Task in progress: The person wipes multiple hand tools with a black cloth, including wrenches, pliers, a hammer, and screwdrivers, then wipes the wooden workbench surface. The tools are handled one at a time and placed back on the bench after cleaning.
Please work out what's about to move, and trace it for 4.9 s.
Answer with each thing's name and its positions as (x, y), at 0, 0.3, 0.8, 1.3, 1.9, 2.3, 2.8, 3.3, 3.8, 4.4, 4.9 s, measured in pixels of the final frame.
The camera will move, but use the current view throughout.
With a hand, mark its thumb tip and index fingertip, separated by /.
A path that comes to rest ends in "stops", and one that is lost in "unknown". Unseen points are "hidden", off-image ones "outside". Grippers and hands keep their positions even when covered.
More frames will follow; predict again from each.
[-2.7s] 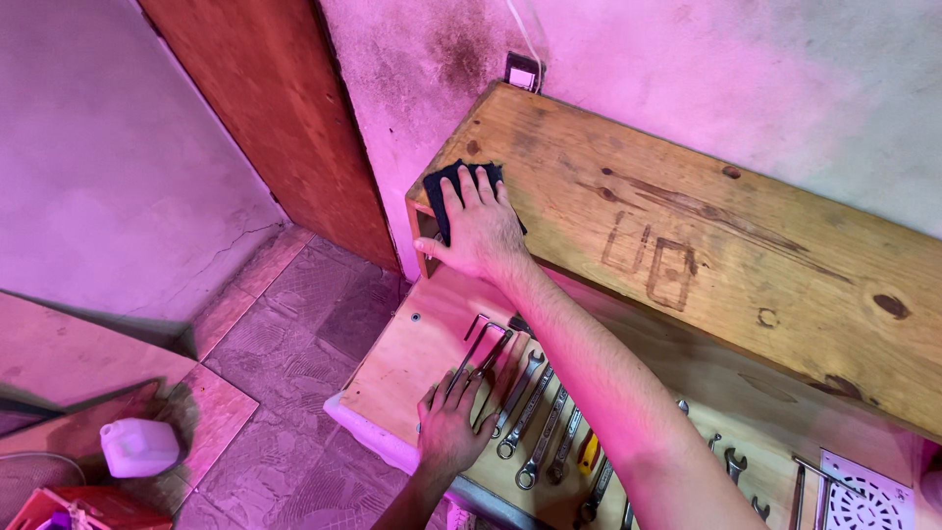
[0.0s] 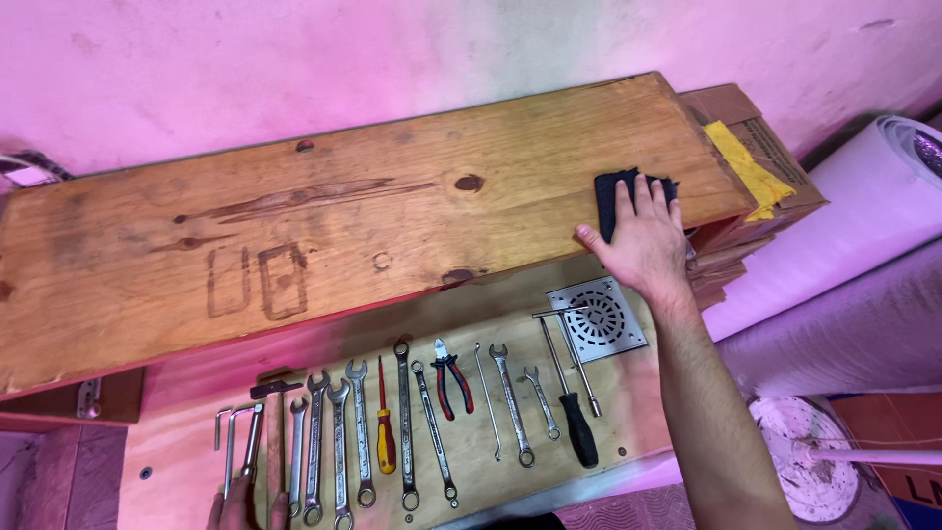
black cloth: (633, 206) (504, 226) (292, 282) (70, 346) (121, 341) (327, 297) (454, 457) (591, 405) (635, 383) stops
left hand: (281, 498)/(244, 475) (283, 495)/(244, 472) (285, 494)/(251, 473) (284, 499)/(250, 479) (285, 497)/(253, 477) (293, 492)/(268, 475) (441, 434)/(452, 418) (488, 430)/(504, 417) (424, 437)/(449, 426) outside/(340, 439) outside/(284, 464)
right hand: (578, 226)/(625, 182) (450, 268)/(489, 206) (228, 359)/(255, 268) (0, 456)/(2, 345) (79, 441)/(61, 336) (325, 343)/(285, 294) (445, 492)/(434, 428) (605, 420)/(605, 397) (588, 413)/(572, 396) (600, 403)/(497, 383) outside/(449, 429)

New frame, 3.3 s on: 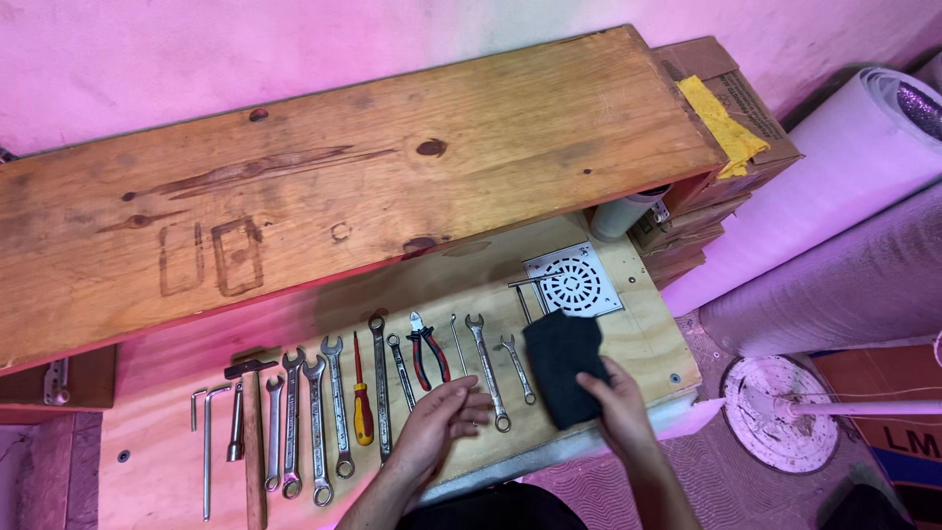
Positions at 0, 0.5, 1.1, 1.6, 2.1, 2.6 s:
black cloth: (567, 365) (611, 342) stops
left hand: (461, 391)/(478, 379) (398, 401)/(423, 390) (218, 506)/(304, 403) outside/(250, 431) (325, 524)/(254, 443) (245, 456)/(187, 442)
right hand: (579, 378)/(580, 356) (561, 371)/(546, 356) (557, 354)/(458, 340) (427, 482)/(412, 388) (353, 515)/(371, 405) (500, 381)/(535, 346)

